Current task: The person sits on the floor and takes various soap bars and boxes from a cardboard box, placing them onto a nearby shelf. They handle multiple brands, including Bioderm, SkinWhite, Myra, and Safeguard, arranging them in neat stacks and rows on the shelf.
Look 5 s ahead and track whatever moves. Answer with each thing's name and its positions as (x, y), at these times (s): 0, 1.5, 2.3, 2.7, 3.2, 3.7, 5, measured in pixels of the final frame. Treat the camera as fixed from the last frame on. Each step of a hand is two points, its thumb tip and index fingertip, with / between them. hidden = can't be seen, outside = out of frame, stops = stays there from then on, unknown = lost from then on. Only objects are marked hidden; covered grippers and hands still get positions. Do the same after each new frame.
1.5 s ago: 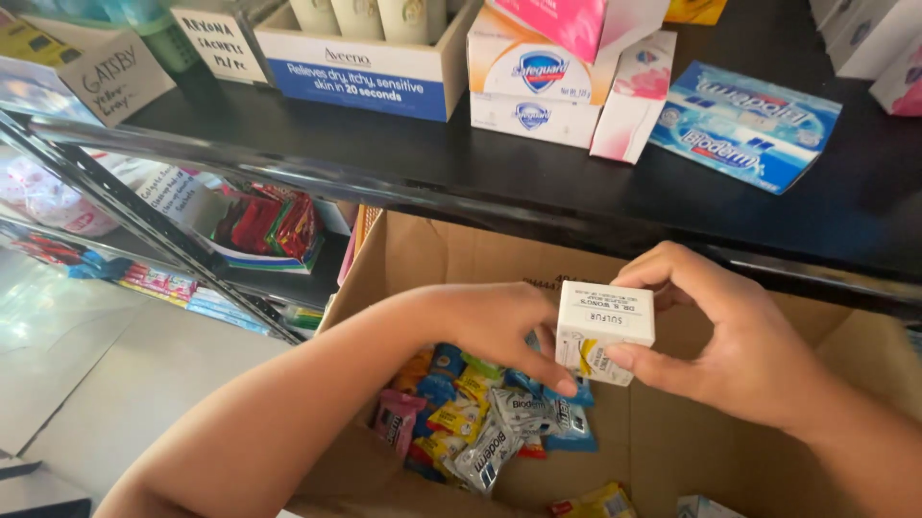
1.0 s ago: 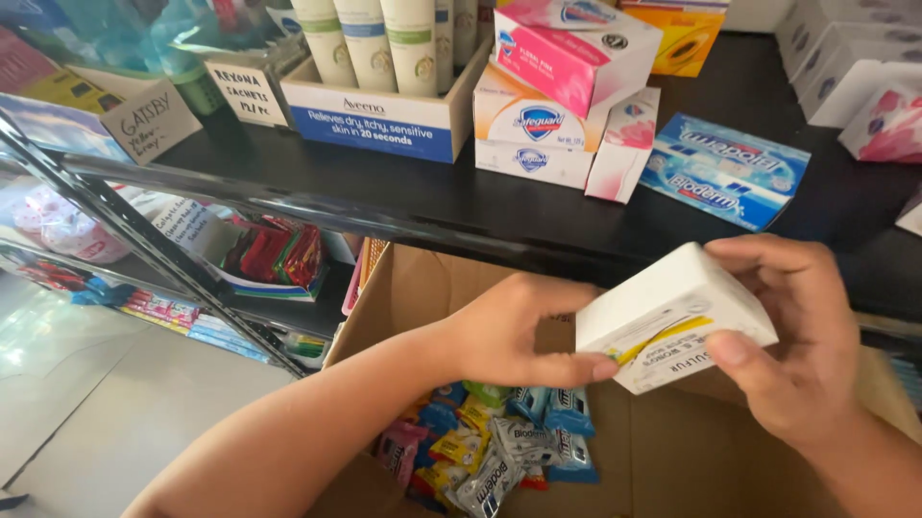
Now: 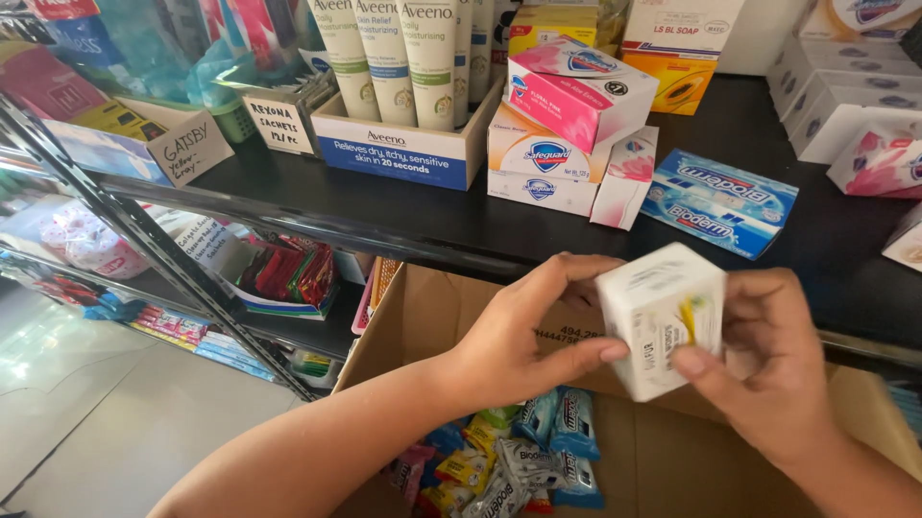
white sulfur soap box: (661, 319) (694, 233) outside outside outside outside outside
left hand: (618, 357)/(614, 268) (599, 264)/(585, 194) outside outside (527, 7)/outside (535, 4)/outside (599, 279)/(644, 195)
right hand: (685, 345)/(727, 315) (703, 306)/(723, 230) outside outside outside outside (701, 286)/(697, 206)

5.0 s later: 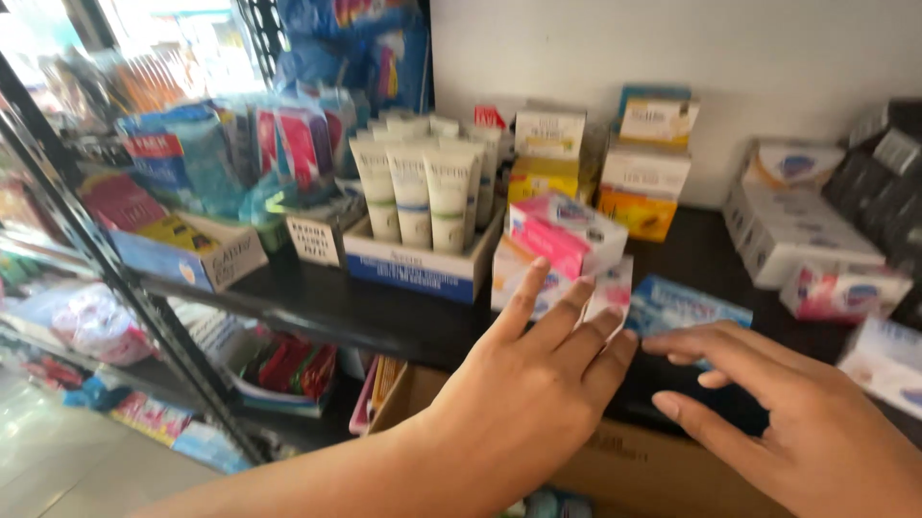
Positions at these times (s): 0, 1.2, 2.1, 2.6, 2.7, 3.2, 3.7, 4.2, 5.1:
left hand: (585, 396)/(616, 332) outside outside outside outside outside outside outside outside
right hand: (671, 406)/(663, 337) outside outside outside outside outside outside outside outside

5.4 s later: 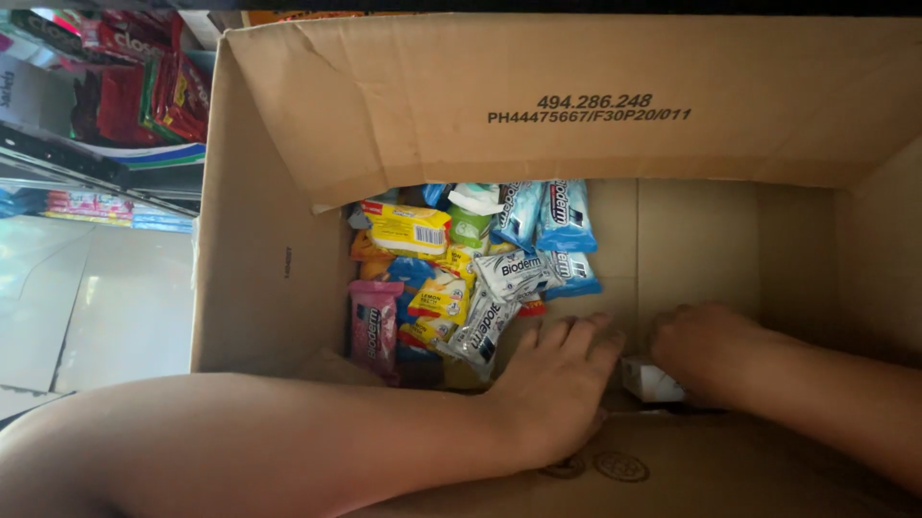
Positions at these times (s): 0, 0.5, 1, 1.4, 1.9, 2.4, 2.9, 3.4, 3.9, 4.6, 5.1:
white and orange Safeguard soap box: (655, 380) (629, 325) (630, 285) (660, 253) (782, 148) outside hidden hidden hidden hidden hidden
left hand: (594, 414)/(615, 338) (606, 431)/(607, 320) (600, 318)/(583, 262) (628, 296)/(598, 231) (745, 235)/(706, 68) unknown
right hand: (694, 379)/(676, 356) (658, 356)/(642, 308) (643, 324)/(643, 265) (660, 314)/(685, 243) (762, 253)/(803, 109) outside unknown

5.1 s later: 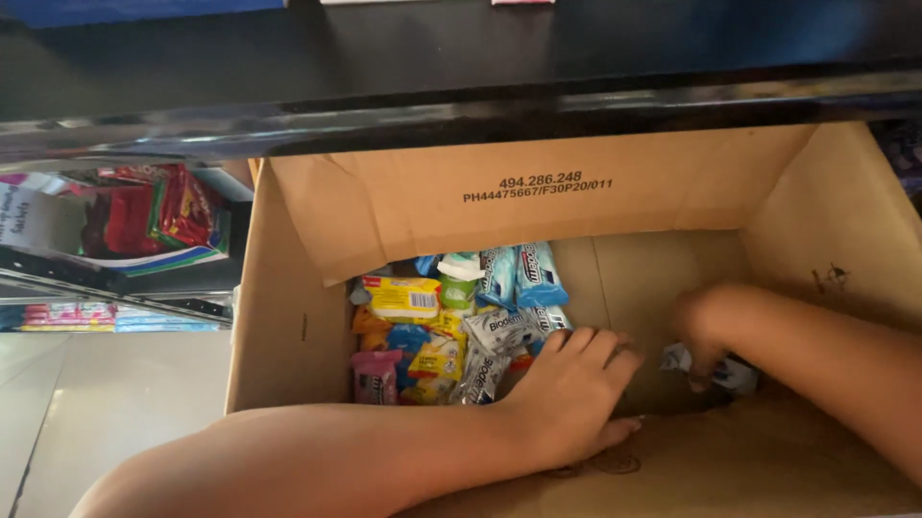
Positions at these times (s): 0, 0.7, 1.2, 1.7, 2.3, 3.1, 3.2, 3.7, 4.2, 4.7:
white and blue Safeguard soap box: (716, 370) (629, 358) (624, 289) (724, 138) outside outside stops
left hand: (631, 432)/(638, 357) (617, 388)/(591, 318) (612, 330)/(591, 267) (656, 253)/(645, 66) (409, 49)/outside (579, 164)/(639, 43) (609, 184)/(672, 46) (624, 174)/outside (627, 172)/outside (542, 96)/outside
right hand: (709, 391)/(707, 353) (667, 363)/(652, 332) (654, 327)/(644, 278) (751, 221)/(776, 103) (496, 45)/outside outside (715, 20)/outside outside outside outside

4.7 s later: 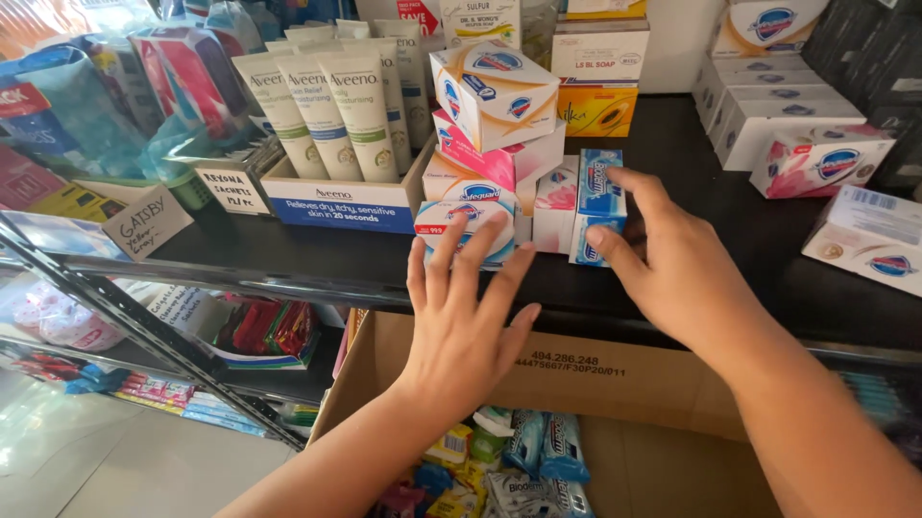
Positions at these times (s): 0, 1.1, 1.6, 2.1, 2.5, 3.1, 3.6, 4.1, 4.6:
blue Bioderm soap box: (598, 207) (573, 205) (580, 199) stops
pink and white Safeguard soap box: (821, 161) (821, 161) (821, 161) (821, 161) (821, 161) (836, 146) (823, 148) (840, 158) (900, 146)
white Safeguard soap box with barcode: (867, 242) (867, 242) (867, 242) (867, 242) (894, 233) (912, 201) outside outside outside
left hand: (532, 309)/(528, 249) (532, 318)/(506, 247) (559, 351)/(552, 278) (622, 411)/(633, 343) (806, 314)/(839, 203) (815, 223)/(801, 114) (788, 196)/(772, 109) (822, 204)/(804, 141) (825, 237)/(818, 139)
right hand: (591, 240)/(612, 175) (575, 252)/(599, 179) (596, 265)/(627, 180) (722, 294)/(737, 239) (876, 265)/outside (860, 234)/(920, 197) (921, 237)/(898, 190) outside (893, 208)/(915, 190)

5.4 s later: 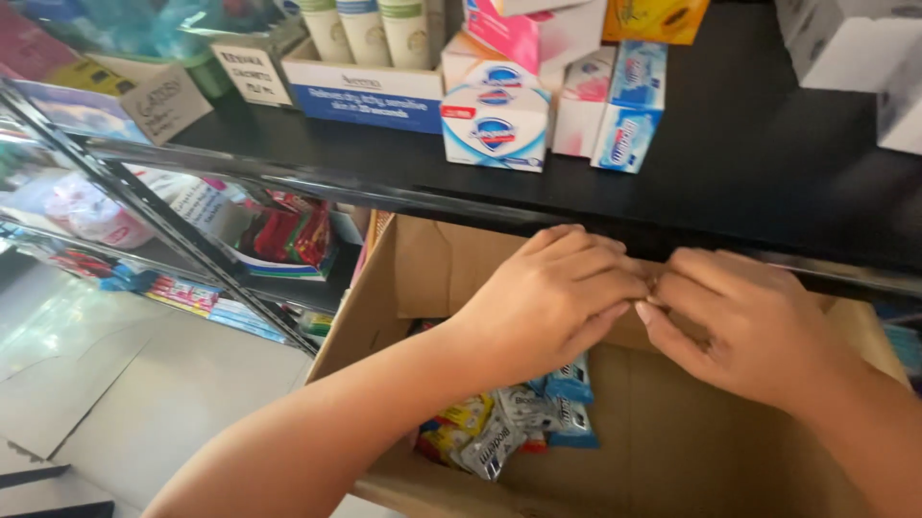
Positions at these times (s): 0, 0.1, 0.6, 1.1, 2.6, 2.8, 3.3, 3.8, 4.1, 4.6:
left hand: (618, 311)/(640, 287) (613, 310)/(631, 289) (593, 331)/(587, 319) (517, 396)/(536, 371) (466, 331)/(479, 319) (462, 340)/(468, 329) (388, 437)/(416, 377) (371, 468)/(397, 429) (364, 466)/(378, 431) (373, 427)/(380, 408)
right hand: (648, 309)/(662, 302) (641, 311)/(654, 307) (612, 350)/(616, 333) (592, 425)/(569, 391) (577, 418)/(562, 345) (548, 430)/(527, 366) (436, 503)/(408, 431) (434, 517)/(410, 435) (433, 514)/(414, 437) (437, 484)/(411, 410)

